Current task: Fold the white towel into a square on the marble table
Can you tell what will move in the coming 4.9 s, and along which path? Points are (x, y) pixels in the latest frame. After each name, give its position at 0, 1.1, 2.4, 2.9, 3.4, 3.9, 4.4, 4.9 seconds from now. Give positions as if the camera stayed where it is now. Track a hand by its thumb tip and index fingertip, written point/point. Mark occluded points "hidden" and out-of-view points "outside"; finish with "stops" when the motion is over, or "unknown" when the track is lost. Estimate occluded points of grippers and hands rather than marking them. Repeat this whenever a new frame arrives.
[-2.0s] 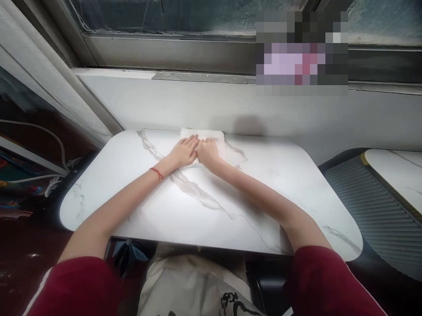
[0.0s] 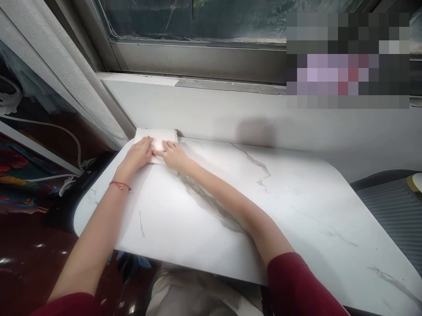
folded white towel: (157, 146) (168, 196) (195, 172) (216, 238) (236, 209) (243, 174) (246, 160) (248, 159)
left hand: (150, 147)/(154, 140) (178, 176)/(170, 177) (194, 170)/(190, 165) (222, 229)/(212, 215) (232, 208)/(242, 192) (243, 175)/(245, 161) (250, 158)/(248, 149) (250, 155)/(249, 144)
right hand: (165, 155)/(156, 152) (166, 215)/(154, 199) (200, 187)/(195, 173) (230, 248)/(219, 235) (234, 218)/(236, 193) (244, 181)/(243, 164) (254, 163)/(248, 150) (255, 159)/(249, 147)

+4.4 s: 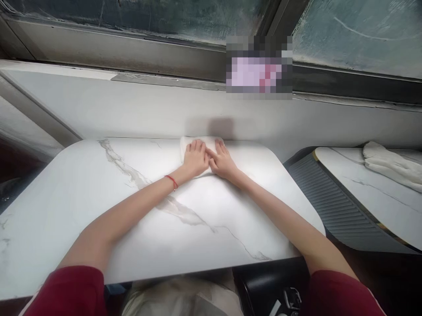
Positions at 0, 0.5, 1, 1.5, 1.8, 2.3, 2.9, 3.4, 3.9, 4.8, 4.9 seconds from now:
folded white towel: (204, 156) (205, 155) (204, 152) (205, 153) (204, 153) (221, 180) (287, 212) (249, 156) (243, 153) (249, 232) (247, 227)
left hand: (206, 154)/(204, 146) (205, 151)/(205, 141) (205, 151)/(204, 141) (206, 151)/(204, 142) (206, 151)/(205, 143) (227, 181)/(224, 168) (294, 218)/(290, 199) (253, 158)/(250, 147) (248, 152)/(244, 142) (251, 239)/(250, 214) (248, 233)/(248, 208)
right hand: (210, 158)/(205, 147) (211, 154)/(205, 143) (210, 155)/(204, 144) (209, 154)/(205, 144) (212, 155)/(206, 144) (230, 181)/(226, 171) (296, 218)/(289, 203) (256, 158)/(252, 150) (251, 152)/(247, 144) (258, 238)/(251, 214) (256, 231)/(249, 208)

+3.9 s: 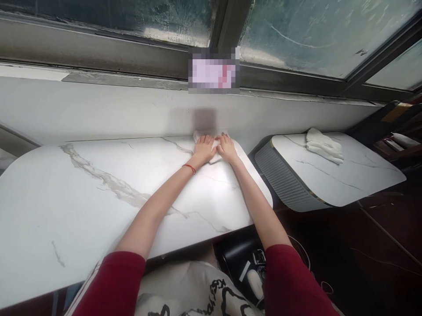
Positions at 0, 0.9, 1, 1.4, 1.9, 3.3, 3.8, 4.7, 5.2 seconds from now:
folded white towel: (212, 147) (216, 214) (215, 211) (196, 169) (182, 150) (169, 219) (146, 187) (126, 157) (113, 212)
left hand: (215, 147)/(213, 138) (218, 220)/(217, 199) (216, 215)/(215, 195) (197, 172)/(196, 158) (181, 151)/(181, 141) (164, 210)/(166, 201) (140, 178)/(145, 174) (117, 168)/(122, 157) (113, 197)/(110, 198)
right hand: (219, 146)/(216, 139) (223, 217)/(217, 200) (221, 213)/(215, 195) (201, 170)/(198, 157) (185, 150)/(183, 139) (173, 219)/(170, 208) (147, 189)/(145, 179) (125, 165)/(123, 158) (119, 211)/(119, 211)

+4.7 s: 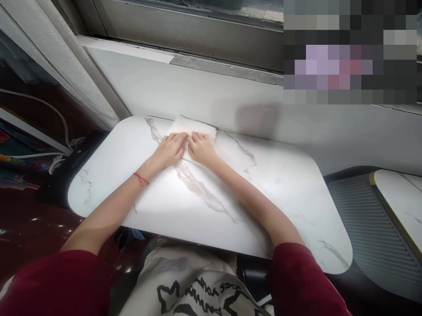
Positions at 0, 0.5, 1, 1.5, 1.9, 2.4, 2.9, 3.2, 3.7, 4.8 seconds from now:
folded white towel: (192, 139) (176, 184) (161, 183) (180, 137) (176, 143) (133, 171) (155, 134) (164, 133) (169, 156) (206, 149)
left hand: (183, 147)/(188, 137) (179, 172)/(175, 172) (170, 165)/(161, 165) (180, 146)/(176, 134) (166, 140)/(168, 138) (129, 160)/(121, 153) (151, 134)/(151, 128) (161, 134)/(162, 128) (169, 143)/(166, 142) (197, 148)/(202, 142)
right hand: (189, 145)/(187, 138) (182, 186)/(179, 185) (164, 193)/(162, 188) (194, 148)/(186, 140) (185, 158)/(177, 150) (135, 200)/(134, 192) (157, 157)/(154, 147) (170, 143)/(169, 137) (174, 160)/(176, 159) (199, 158)/(203, 144)

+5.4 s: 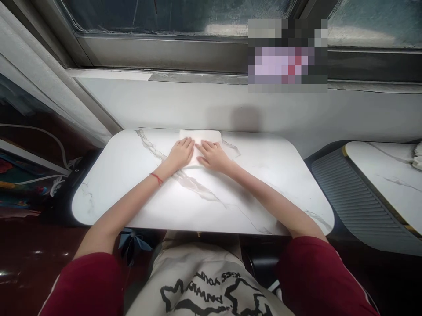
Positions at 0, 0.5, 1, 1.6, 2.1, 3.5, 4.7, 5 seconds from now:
folded white towel: (199, 148) (222, 202) (234, 183) (241, 149) (241, 142) (278, 198) (259, 143) (262, 142)
left hand: (193, 149)/(195, 142) (217, 206)/(217, 194) (234, 185)/(234, 167) (243, 149)/(242, 136) (243, 141)/(242, 129) (282, 201)/(280, 182) (264, 141)/(262, 130) (263, 142)/(262, 131)
right hand: (198, 157)/(196, 145) (221, 214)/(218, 196) (236, 187)/(237, 168) (246, 148)/(245, 135) (246, 140)/(245, 129) (287, 200)/(287, 178) (265, 140)/(265, 129) (266, 142)/(266, 131)

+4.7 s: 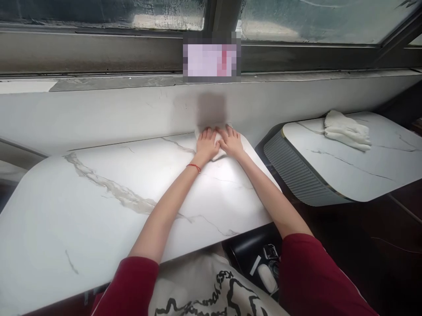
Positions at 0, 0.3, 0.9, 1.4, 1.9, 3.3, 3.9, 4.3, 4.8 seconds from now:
folded white towel: (215, 143) (217, 142) (216, 193) (213, 208) (194, 167) (186, 166) (179, 200) (163, 172) (157, 154)
left hand: (217, 141)/(214, 130) (217, 143)/(214, 131) (218, 196)/(215, 177) (213, 212)/(215, 190) (196, 170)/(193, 154) (185, 170)/(184, 154) (178, 206)/(177, 185) (159, 174)/(158, 159) (155, 154)/(153, 142)
right hand: (219, 139)/(217, 128) (220, 141)/(218, 130) (221, 194)/(217, 175) (217, 204)/(212, 183) (197, 164)/(194, 150) (189, 166)/(186, 150) (180, 202)/(178, 180) (162, 172)/(162, 155) (158, 151)/(154, 139)

